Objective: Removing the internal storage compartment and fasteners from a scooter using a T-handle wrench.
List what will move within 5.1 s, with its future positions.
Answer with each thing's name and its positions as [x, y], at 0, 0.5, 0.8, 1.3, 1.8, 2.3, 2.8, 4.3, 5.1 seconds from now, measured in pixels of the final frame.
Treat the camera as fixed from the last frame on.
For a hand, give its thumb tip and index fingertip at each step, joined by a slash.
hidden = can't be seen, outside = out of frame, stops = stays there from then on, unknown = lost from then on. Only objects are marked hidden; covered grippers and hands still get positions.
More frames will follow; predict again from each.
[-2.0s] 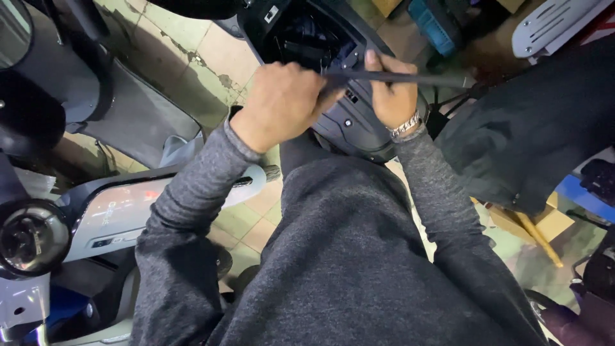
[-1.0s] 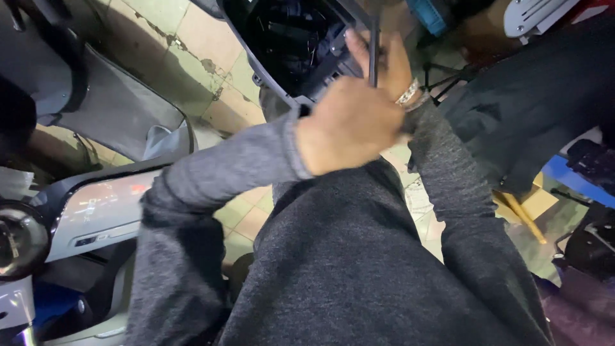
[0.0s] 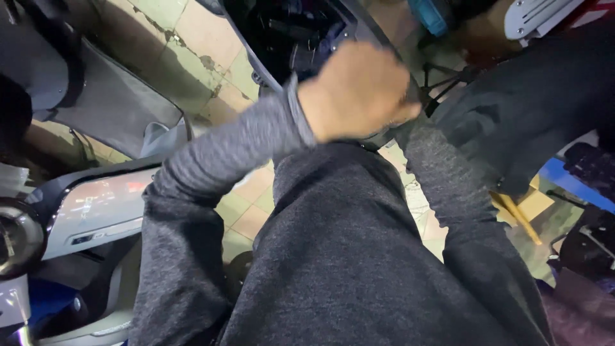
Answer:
black T-handle wrench: [381, 62] [384, 59] [371, 57] [359, 61] [371, 48] [352, 70] [372, 52] [357, 56] [338, 85]
left hand: [421, 108]/[373, 89] [410, 72]/[357, 74] [379, 140]/[371, 132] [343, 57]/[301, 73] [388, 138]/[377, 107] [405, 13]/[405, 6] [340, 127]/[349, 104] [304, 91]/[286, 58] [340, 109]/[332, 108]
right hand: [355, 62]/[357, 76] [342, 60]/[356, 86] [347, 42]/[364, 75] [352, 52]/[352, 67] [348, 50]/[358, 52] [334, 64]/[344, 83] [339, 50]/[342, 65] [338, 50]/[337, 55] [329, 88]/[317, 94]

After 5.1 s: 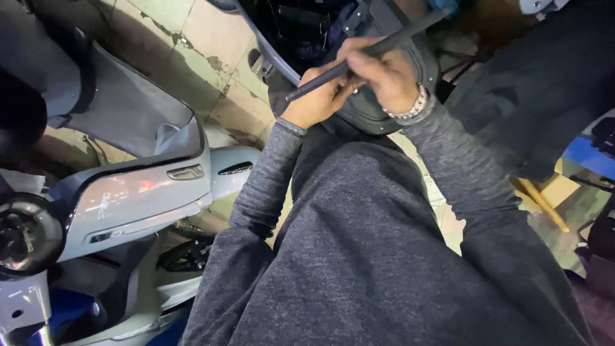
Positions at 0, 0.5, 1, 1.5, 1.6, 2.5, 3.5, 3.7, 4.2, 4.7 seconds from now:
black T-handle wrench: [360, 56] [344, 65] [350, 85] [362, 88] [347, 86] [341, 85] [355, 73] [358, 70] [304, 83] [330, 72]
left hand: [361, 84]/[353, 84] [358, 86]/[356, 75] [342, 96]/[349, 71] [320, 96]/[317, 75] [317, 68]/[321, 65] [409, 136]/[371, 133] [404, 71]/[352, 91] [409, 140]/[365, 133] [395, 84]/[371, 89] [408, 106]/[374, 100]
right hand: [354, 54]/[340, 65] [339, 56]/[329, 76] [333, 100]/[341, 113] [337, 84]/[343, 76] [328, 94]/[337, 88] [327, 55]/[332, 74] [326, 74]/[330, 82] [327, 64]/[332, 73] [340, 85]/[342, 78] [321, 74]/[327, 75]

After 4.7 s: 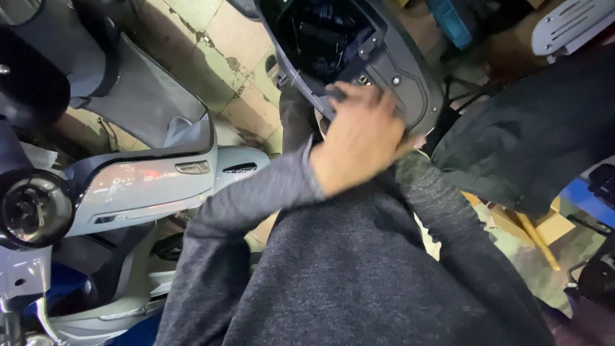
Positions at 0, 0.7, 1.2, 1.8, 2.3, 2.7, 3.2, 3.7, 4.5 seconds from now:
black T-handle wrench: [340, 96] [356, 105] [360, 106] [361, 109] [362, 111] [362, 111] [361, 111] [364, 102] [358, 124]
left hand: [407, 138]/[377, 128] [393, 158]/[354, 161] [412, 149]/[376, 138] [431, 118]/[402, 94] [332, 135]/[336, 125] [411, 97]/[402, 91] [317, 132]/[324, 102] [416, 155]/[408, 149] [313, 154]/[317, 116]
right hand: [332, 96]/[337, 96] [332, 91]/[340, 105] [331, 102]/[336, 105] [335, 102]/[341, 103] [335, 95]/[342, 95] [338, 90]/[341, 99] [342, 108]/[345, 110] [333, 121]/[328, 114] [338, 116]/[348, 133]

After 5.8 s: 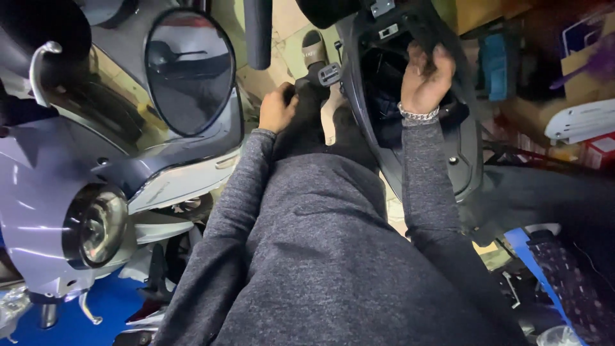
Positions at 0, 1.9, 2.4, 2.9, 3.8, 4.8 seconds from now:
black T-handle wrench: [289, 94] [361, 63] [324, 62] [346, 51] [352, 45] [353, 49]
left hand: [296, 97]/[294, 89] [357, 59]/[355, 56] [348, 52]/[347, 59] [348, 47]/[348, 49] [355, 41]/[370, 13] [376, 53]/[381, 44]
right hand: [437, 50]/[428, 73] [344, 51]/[344, 58] [328, 58]/[337, 42] [348, 35]/[345, 34] [343, 41]/[335, 36] [338, 43]/[335, 38]

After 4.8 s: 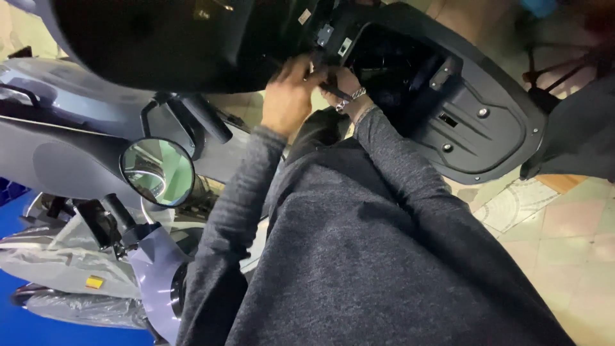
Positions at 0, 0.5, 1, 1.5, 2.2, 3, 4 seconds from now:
black T-handle wrench: [321, 84] [314, 91] [313, 81] [302, 80] [314, 81] [315, 79] [312, 76]
left hand: [314, 82]/[314, 72] [308, 81]/[307, 79] [313, 74]/[303, 82] [320, 76]/[291, 76] [317, 89]/[310, 85] [316, 79]/[286, 89] [312, 76]/[291, 91]
right hand: [322, 83]/[320, 81] [318, 68]/[318, 74] [327, 66]/[324, 68] [316, 88]/[318, 70] [325, 71]/[324, 71] [320, 81]/[318, 76] [333, 62]/[320, 64]

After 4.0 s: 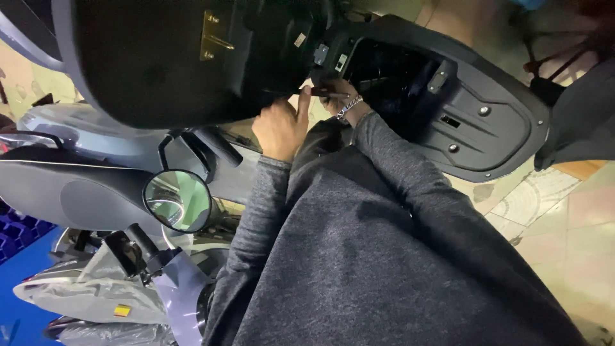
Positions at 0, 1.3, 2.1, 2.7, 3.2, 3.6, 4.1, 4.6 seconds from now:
black T-handle wrench: [313, 92] [296, 96] [299, 88] [310, 86] [299, 85] [300, 84] [295, 74] [289, 98]
left hand: [314, 93]/[295, 109] [298, 104]/[297, 85] [297, 99]/[296, 85] [292, 97]/[314, 91] [316, 112]/[311, 93] [288, 100]/[304, 88] [301, 87]/[291, 92] [305, 78]/[315, 93]
right hand: [333, 76]/[320, 79] [308, 81]/[303, 82] [307, 78]/[304, 80] [310, 79]/[309, 81] [315, 79]/[315, 77] [310, 78]/[308, 84] [310, 78]/[306, 77] [311, 77]/[310, 85]

